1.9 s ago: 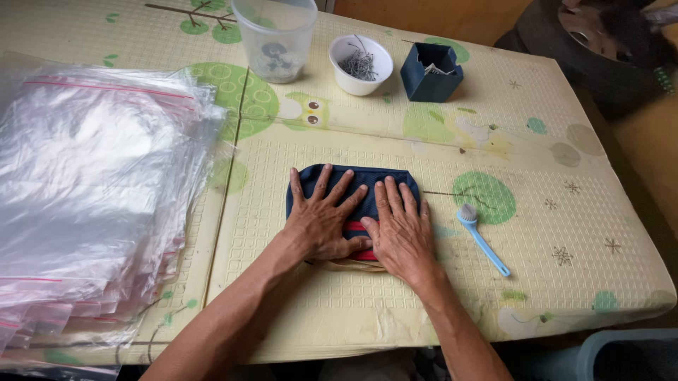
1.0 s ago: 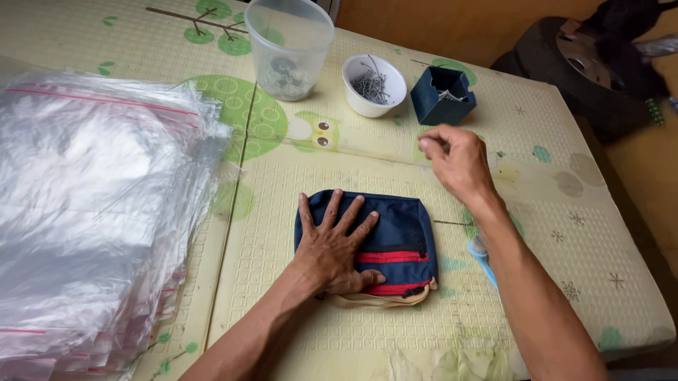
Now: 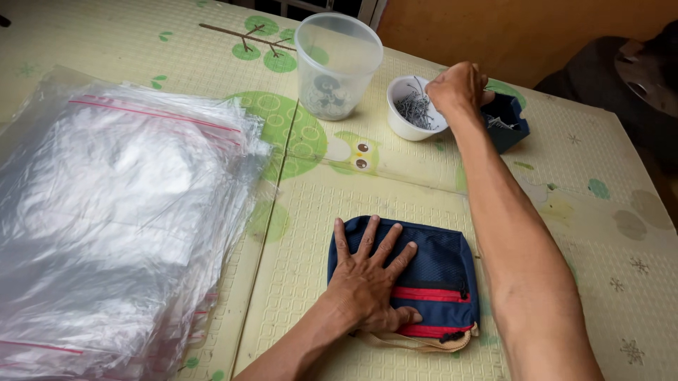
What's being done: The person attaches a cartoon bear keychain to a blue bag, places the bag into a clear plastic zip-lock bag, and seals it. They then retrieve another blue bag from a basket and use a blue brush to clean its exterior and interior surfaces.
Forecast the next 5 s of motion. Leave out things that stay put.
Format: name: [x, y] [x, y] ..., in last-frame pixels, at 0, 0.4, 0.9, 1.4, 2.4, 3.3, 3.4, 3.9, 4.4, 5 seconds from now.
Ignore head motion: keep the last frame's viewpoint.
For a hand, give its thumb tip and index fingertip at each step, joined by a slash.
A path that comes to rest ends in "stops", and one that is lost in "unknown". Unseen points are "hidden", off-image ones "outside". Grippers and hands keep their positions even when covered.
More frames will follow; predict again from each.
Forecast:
thin grey tag string: hidden hidden [481, 49] [414, 225] [406, 251] [403, 256] [405, 258] [412, 259] [410, 263] [423, 252]
left hand: [422, 318]/[416, 244] [421, 319]/[417, 244] [435, 314]/[418, 244] [412, 238]/[405, 229] [403, 229]/[392, 216] [412, 236]/[399, 221] [414, 237]/[402, 222] [406, 233]/[396, 225] [406, 244]/[392, 233] [403, 236]/[391, 225]
right hand: [434, 92]/[434, 91] [423, 102]/[429, 93] [464, 63]/[466, 72] [411, 232]/[408, 231] [444, 232]/[423, 233] [404, 241]/[406, 238] [403, 242]/[407, 238] [410, 246]/[410, 239] [408, 251]/[406, 243] [420, 248]/[417, 247]

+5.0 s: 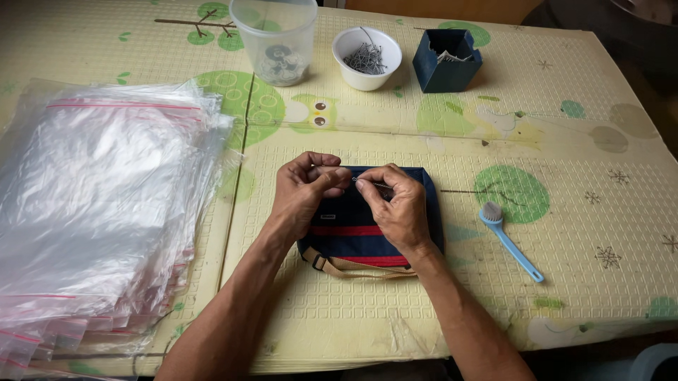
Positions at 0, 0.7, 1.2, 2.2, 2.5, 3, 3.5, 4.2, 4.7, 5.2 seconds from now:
thin grey tag string: [364, 181] [368, 183] [444, 225] [423, 265] [423, 264] [418, 264] [417, 261] [417, 261] [428, 260] [424, 261]
left hand: [345, 170]/[338, 164] [355, 177]/[351, 164] [388, 232]/[389, 219] [406, 255]/[409, 222] [408, 252]/[409, 222] [408, 251]/[408, 224] [409, 251]/[409, 228] [411, 249]/[410, 228] [418, 264]/[424, 235] [418, 267]/[423, 234]
right hand: [361, 178]/[359, 177] [360, 182]/[360, 181] [436, 218]/[431, 216] [425, 264]/[422, 268] [426, 264]/[424, 267] [424, 262]/[419, 265] [420, 260]/[417, 265] [420, 261]/[417, 260] [431, 261]/[430, 261] [427, 262]/[425, 262]

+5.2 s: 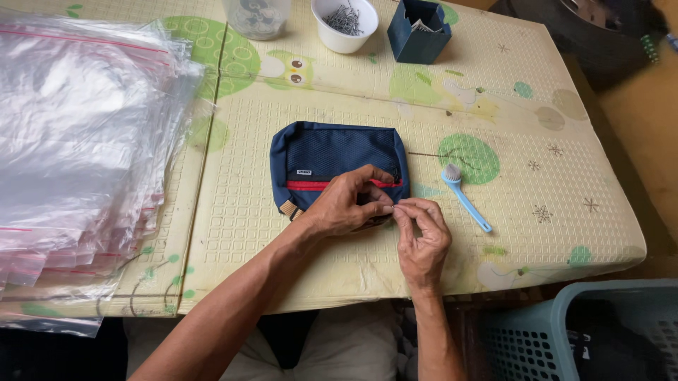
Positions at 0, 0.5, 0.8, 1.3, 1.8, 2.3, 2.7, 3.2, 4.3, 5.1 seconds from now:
left hand: [389, 213]/[394, 183] [387, 213]/[390, 187] [383, 213]/[389, 192] [381, 219]/[389, 197] [378, 221]/[390, 192] [374, 207]/[377, 171] [376, 206]/[380, 176] [379, 204]/[381, 181] [382, 211]/[388, 183] [380, 209]/[385, 195]

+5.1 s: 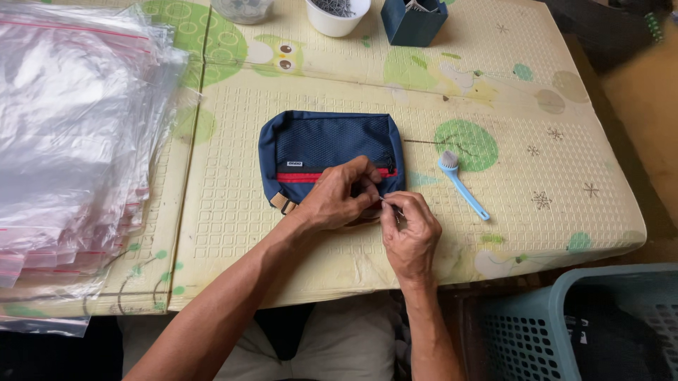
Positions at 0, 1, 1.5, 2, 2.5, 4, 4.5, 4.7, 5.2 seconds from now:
left hand: [374, 199]/[379, 184] [381, 205]/[381, 184] [377, 199]/[378, 182] [376, 199]/[378, 181] [376, 196]/[376, 181] [378, 194]/[380, 194] [376, 201]/[378, 188] [375, 200]/[378, 190] [362, 161]/[358, 158]

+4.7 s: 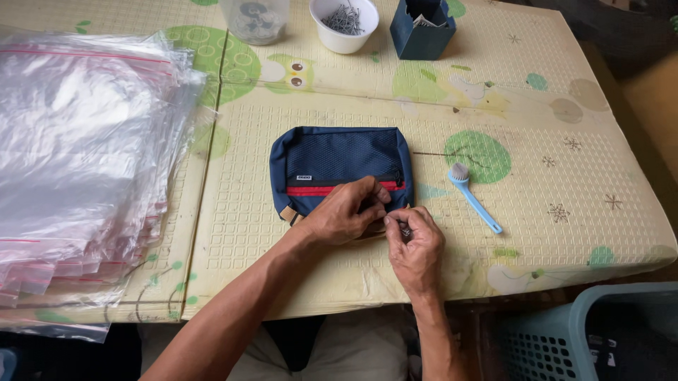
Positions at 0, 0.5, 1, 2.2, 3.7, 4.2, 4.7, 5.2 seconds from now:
cartoon bear keychain tag: hidden hidden hidden outside [385, 192] [388, 201] [389, 204] [395, 197]
left hand: [382, 214]/[385, 203] [368, 176]/[364, 173] outside outside [382, 202]/[388, 188] [386, 208]/[393, 202] [386, 210]/[395, 204] [395, 214]/[400, 213]
right hand: [387, 216]/[388, 219] [394, 216]/[388, 220] [386, 219]/[385, 221] [389, 216]/[385, 217] [400, 210]/[396, 215] stops

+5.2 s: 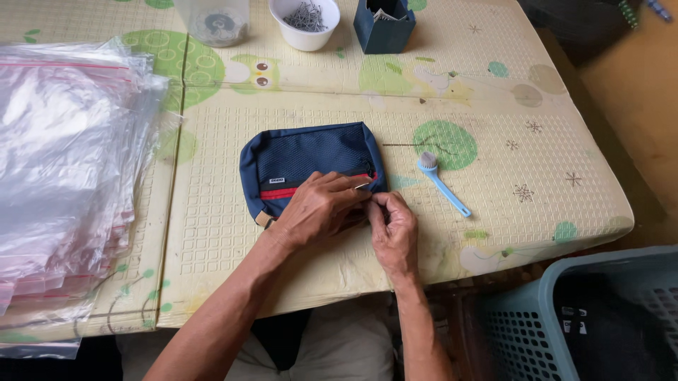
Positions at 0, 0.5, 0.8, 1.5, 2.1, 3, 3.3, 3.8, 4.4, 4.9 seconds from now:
cartoon bear keychain tag: [361, 186] [358, 179] [358, 176] [347, 195] [351, 198] [355, 204] [356, 207] [363, 211] [359, 221] [362, 217]
left hand: [362, 202]/[367, 201] [357, 200]/[357, 201] [350, 196]/[364, 185] [351, 203]/[358, 188] [353, 206]/[362, 193] [352, 210]/[363, 202] [349, 215]/[359, 206] [360, 204]/[361, 191] [359, 209]/[355, 203] [361, 206]/[362, 201]

